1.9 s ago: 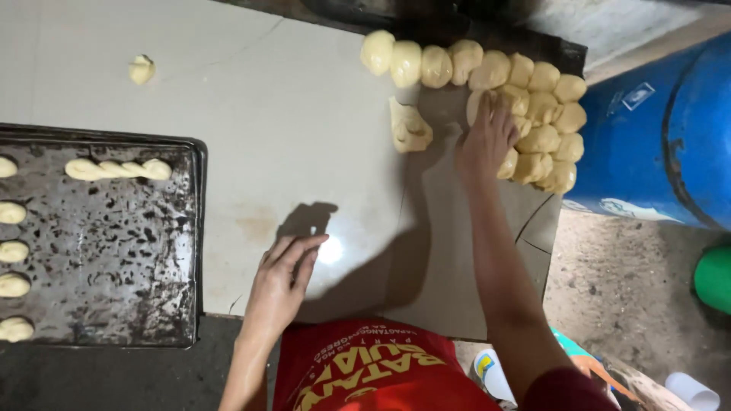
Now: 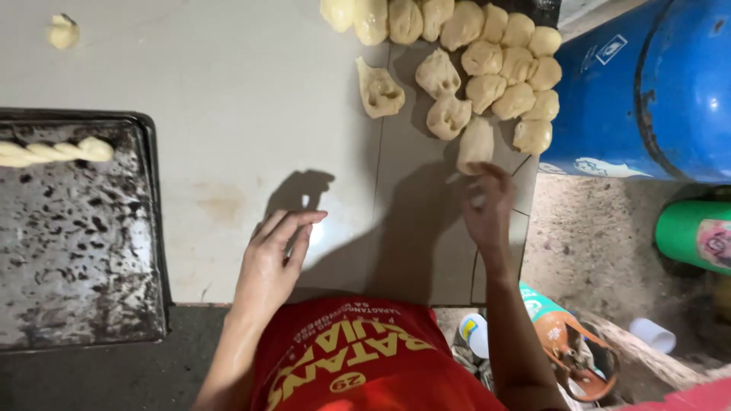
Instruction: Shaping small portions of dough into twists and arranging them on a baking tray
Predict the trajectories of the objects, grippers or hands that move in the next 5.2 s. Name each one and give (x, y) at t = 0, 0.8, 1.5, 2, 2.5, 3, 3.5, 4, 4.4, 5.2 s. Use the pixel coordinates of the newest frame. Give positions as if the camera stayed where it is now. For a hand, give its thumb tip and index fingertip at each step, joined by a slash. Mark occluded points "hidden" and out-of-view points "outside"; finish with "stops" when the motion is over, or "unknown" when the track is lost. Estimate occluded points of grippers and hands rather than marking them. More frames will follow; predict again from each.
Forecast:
dough portion shaped into a twist: (379, 91) (379, 91) (297, 275) (208, 318) (208, 318) (261, 192) (299, 170) (292, 211) (346, 193) (320, 196)
creased dough lump: (532, 136) (501, 143) (498, 154) (498, 154) (498, 154) (498, 154) (498, 154) (498, 154) (498, 154) (520, 147)
left hand: (305, 232)/(322, 222) (285, 258)/(298, 247) (173, 374)/(192, 351) outside/(102, 396) outside/(94, 390) (214, 321)/(200, 285) (317, 120)/(297, 89) (90, 30)/(53, 9) (340, 223)/(337, 182) (282, 230)/(291, 206)
right hand: (472, 184)/(490, 163) (443, 172)/(460, 147) (344, 251)/(330, 238) (108, 105)/(71, 74) unknown

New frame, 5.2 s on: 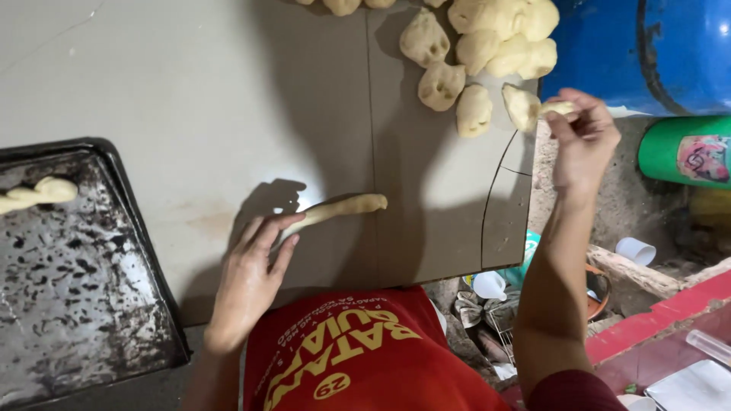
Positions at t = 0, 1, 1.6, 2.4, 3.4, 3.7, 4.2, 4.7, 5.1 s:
dough portion shaped into a twist: (331, 210) (320, 216) (325, 228) (330, 227) (322, 228) (324, 260) (338, 233) (332, 249) (347, 191)
creased dough lump: (523, 108) (516, 112) (515, 126) stops
left hand: (293, 242)/(297, 216) (280, 242)/(291, 222) (323, 191)/(297, 162) (277, 215)/(259, 184) (292, 193)/(270, 160) (298, 247)/(275, 219) (264, 218)/(236, 188) (323, 273)/(315, 244) (319, 189)/(283, 158)
right hand: (549, 113)/(564, 94) (525, 102)/(532, 107) (323, 196)/(348, 151) (368, 200)/(383, 161) (342, 185)/(354, 137) (334, 262)/(358, 214) (411, 199)/(451, 179) (358, 309)/(380, 260) (386, 193)/(444, 166)

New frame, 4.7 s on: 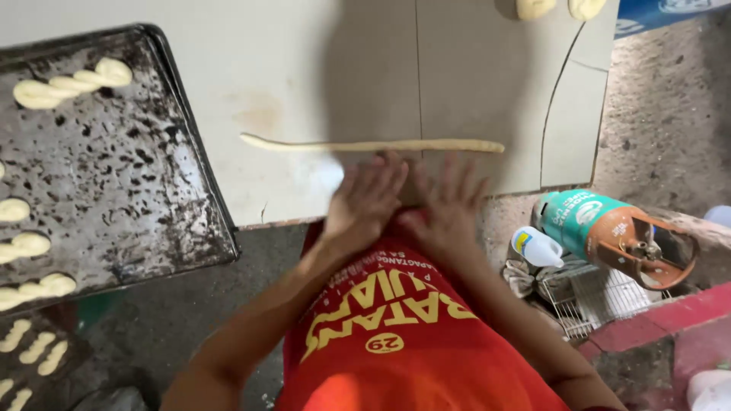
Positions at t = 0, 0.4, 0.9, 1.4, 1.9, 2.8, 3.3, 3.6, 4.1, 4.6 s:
dough portion shaped into a twist: (372, 145) (388, 74) (405, 107) (392, 101) (398, 113) (377, 118) (396, 129) (414, 85) (417, 108) (408, 136)
left hand: (363, 171)/(354, 139) (358, 75)/(320, 31) (311, 92)/(283, 54) (393, 120)/(388, 82) (330, 110)/(293, 73) (393, 157)/(394, 108) (349, 157)/(321, 114) (306, 79)/(264, 37) (295, 122)/(255, 84) (427, 146)/(419, 131)
right hand: (401, 210)/(425, 158) (431, 79)/(500, 41) (502, 89)/(565, 69) (396, 127)/(422, 74) (452, 128)/(512, 91) (390, 147)/(416, 98) (455, 150)/(511, 117) (524, 49)/(591, 27) (528, 100)/(590, 76) (558, 153)/(570, 152)

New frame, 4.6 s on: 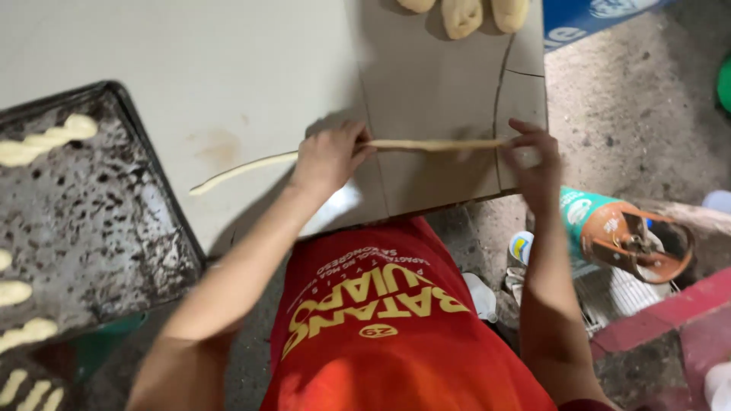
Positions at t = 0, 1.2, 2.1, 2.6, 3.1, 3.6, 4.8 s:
dough portion shaped into a twist: (354, 145) (291, 145) (258, 92) (235, 60) (263, 40) (264, 40) (78, 174)
left hand: (373, 153)/(362, 139) (239, 152)/(221, 156) (195, 64)/(171, 60) (167, 16)/(138, 7) (274, 3)/(265, 2) outside/(264, 5) (12, 210)/outside
right hand: (503, 146)/(513, 144) (299, 157)/(277, 116) (240, 108)/(240, 48) (206, 55)/outside (301, 18)/(300, 2) (285, 19)/(271, 11) (88, 156)/(102, 153)

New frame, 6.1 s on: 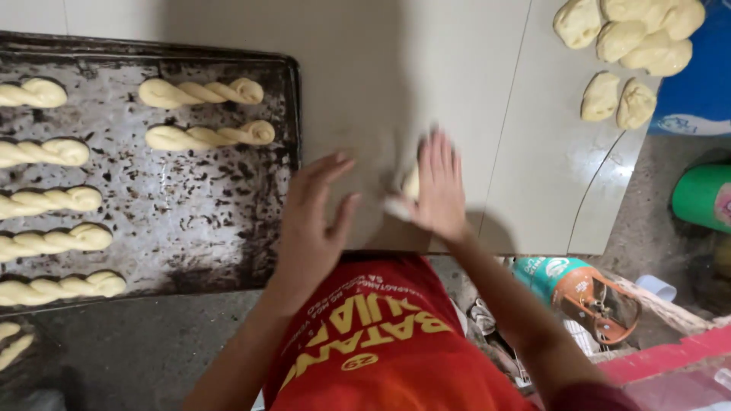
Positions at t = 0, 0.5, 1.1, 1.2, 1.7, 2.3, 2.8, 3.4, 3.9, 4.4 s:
dough portion shaped into a rope: (413, 183) (433, 160) (441, 122) (448, 148) (458, 185) (446, 204) (447, 137) (470, 143) (450, 189) (468, 169)
left hand: (354, 187)/(355, 154) (440, 126)/(421, 95) (407, 105)/(391, 72) (403, 137)/(395, 106) (470, 147)/(456, 114) (411, 195)/(411, 170) (428, 133)/(413, 94) (404, 125)/(385, 89) (468, 237)/(458, 185) (447, 181)/(424, 144)
right hand: (394, 190)/(427, 139) (430, 161)/(435, 123) (459, 106)/(497, 62) (471, 152)/(493, 105) (487, 140)/(522, 102) (496, 204)/(521, 170) (453, 142)/(484, 98) (531, 128)/(566, 81) (447, 231)/(471, 184) (490, 190)/(540, 149)

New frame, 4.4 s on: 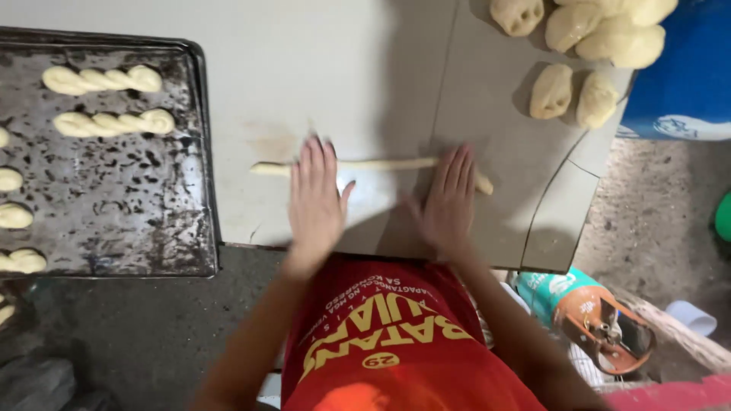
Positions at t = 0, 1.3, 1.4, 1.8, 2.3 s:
dough portion shaped into a rope: (377, 164) (379, 231) (396, 205) (394, 217) (371, 210)
left hand: (356, 176)/(325, 136) (345, 210)/(329, 174) (337, 180)/(321, 142) (306, 173)/(288, 135) (372, 250)/(381, 218)
right hand: (403, 188)/(457, 145) (434, 219)/(478, 187) (469, 181)/(520, 158) (499, 184)/(551, 167) (373, 273)/(392, 224)

